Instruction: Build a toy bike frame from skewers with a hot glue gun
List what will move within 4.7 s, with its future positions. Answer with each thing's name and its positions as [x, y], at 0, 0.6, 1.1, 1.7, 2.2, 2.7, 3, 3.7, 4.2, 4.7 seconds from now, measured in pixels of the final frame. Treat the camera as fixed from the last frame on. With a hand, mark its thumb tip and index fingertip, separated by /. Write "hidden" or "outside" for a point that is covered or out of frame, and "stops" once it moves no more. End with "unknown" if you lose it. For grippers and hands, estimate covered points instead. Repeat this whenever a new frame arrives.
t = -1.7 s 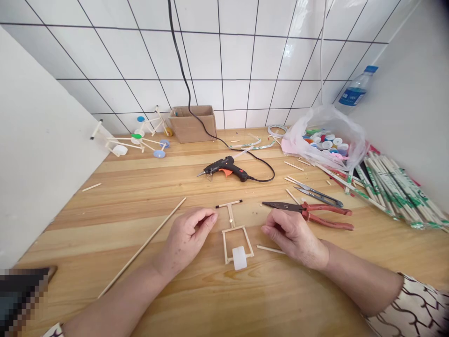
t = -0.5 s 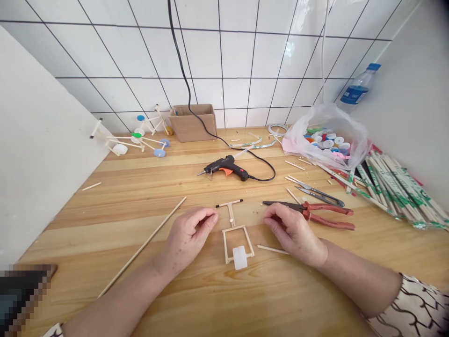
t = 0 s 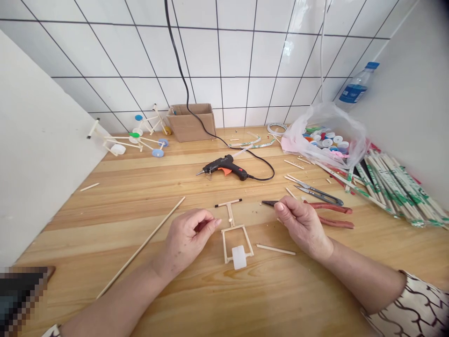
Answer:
left hand: [218, 219]/[213, 231] [218, 218]/[203, 237] [219, 218]/[207, 236] [219, 218]/[208, 236] [218, 219]/[206, 237] [218, 219]/[207, 237] [218, 220]/[203, 238] [218, 219]/[204, 237] [218, 218]/[207, 236] [218, 218]/[212, 234]
right hand: [275, 205]/[285, 222] [265, 206]/[259, 206] [263, 203]/[260, 208] [259, 209]/[256, 213] [262, 209]/[258, 216] [277, 208]/[278, 211] [277, 217]/[279, 210] [286, 216]/[290, 215] [292, 211]/[291, 222] [293, 212]/[294, 216]

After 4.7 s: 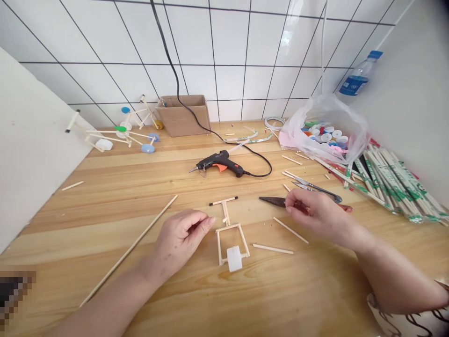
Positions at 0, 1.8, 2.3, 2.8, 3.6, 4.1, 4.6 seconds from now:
left hand: [212, 218]/[206, 234] [212, 218]/[208, 230] [215, 199]/[215, 204] [216, 201]/[215, 201] [215, 203]/[216, 205] [214, 201]/[215, 206] [214, 200]/[215, 205]

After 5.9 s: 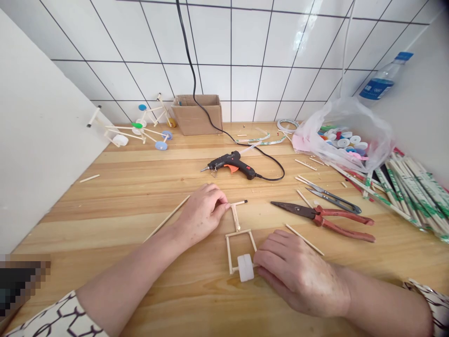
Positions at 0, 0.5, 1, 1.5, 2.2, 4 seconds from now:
left hand: [226, 203]/[224, 208] [226, 203]/[225, 209] [230, 224]/[237, 219] [238, 224]/[243, 229] stops
right hand: [264, 264]/[259, 272] [263, 266]/[258, 272] [265, 266]/[258, 271] [265, 265]/[260, 273] [265, 267]/[261, 275] [331, 219]/[317, 219]

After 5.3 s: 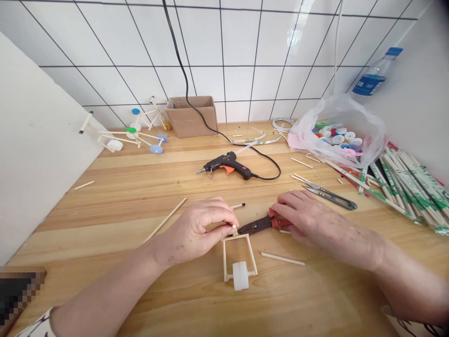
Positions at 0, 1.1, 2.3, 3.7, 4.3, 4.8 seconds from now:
skewer toy bike frame with white cap wheel: [237, 245] [237, 246] [252, 243] [251, 241] [255, 243] [268, 240]
short wooden skewer piece: [288, 232] [304, 235] stops
left hand: [236, 226]/[242, 232] [237, 225]/[241, 232] [252, 222]/[256, 230] [251, 222]/[256, 227] [255, 224]/[261, 233] [270, 223]/[274, 232]
right hand: [291, 218]/[278, 224] [257, 275]/[253, 277] [277, 269]/[274, 274] [277, 269]/[275, 274] [280, 273]/[282, 280] [292, 271]/[291, 279]

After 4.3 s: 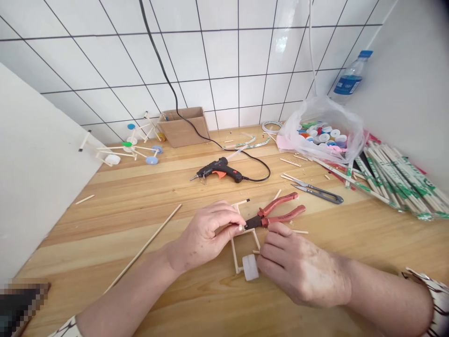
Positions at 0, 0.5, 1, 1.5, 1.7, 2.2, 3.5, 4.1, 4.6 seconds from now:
skewer toy bike frame with white cap wheel: [244, 241] [255, 237] [258, 236] [259, 235] [258, 234] [257, 233] [253, 232] [233, 226] [219, 220]
left hand: [242, 223]/[248, 231] [255, 221]/[260, 229] [257, 218]/[261, 225] [256, 218]/[261, 224] [255, 217]/[259, 224] [255, 217]/[258, 223] [251, 216]/[255, 222] [229, 209]/[232, 215] [217, 203]/[220, 210]
right hand: [268, 268]/[272, 274] [278, 265]/[280, 273] [283, 260]/[283, 267] [283, 259]/[283, 266] [283, 258]/[282, 265] [283, 257]/[282, 264] [276, 256]/[276, 263] [252, 249]/[254, 255] [236, 237]/[240, 244]

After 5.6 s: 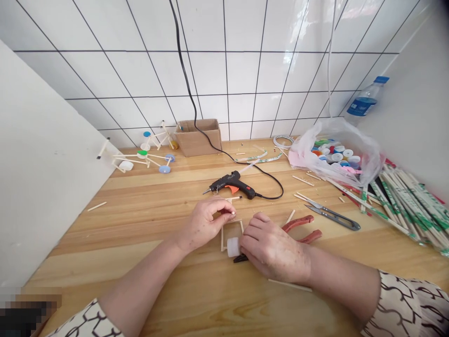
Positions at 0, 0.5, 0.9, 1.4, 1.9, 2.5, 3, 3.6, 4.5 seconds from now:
red-handled pliers: [275, 242] [275, 242] [275, 242] [281, 243] [283, 243] [309, 233] [323, 219] [324, 218] [332, 225]
left hand: [233, 213]/[235, 218] [234, 213]/[236, 218] [233, 216]/[236, 210] [228, 232]/[226, 221] [234, 252]/[224, 239] [232, 247]/[221, 234] [223, 230]/[222, 232] [221, 230]/[222, 229] [220, 235]/[222, 232]
right hand: [245, 246]/[250, 253] [245, 248]/[250, 253] [251, 245]/[254, 248] [292, 255]/[281, 244] [291, 247]/[281, 244] [319, 234]/[310, 236] [332, 221]/[325, 222] [312, 229]/[303, 226] [313, 248]/[305, 241]

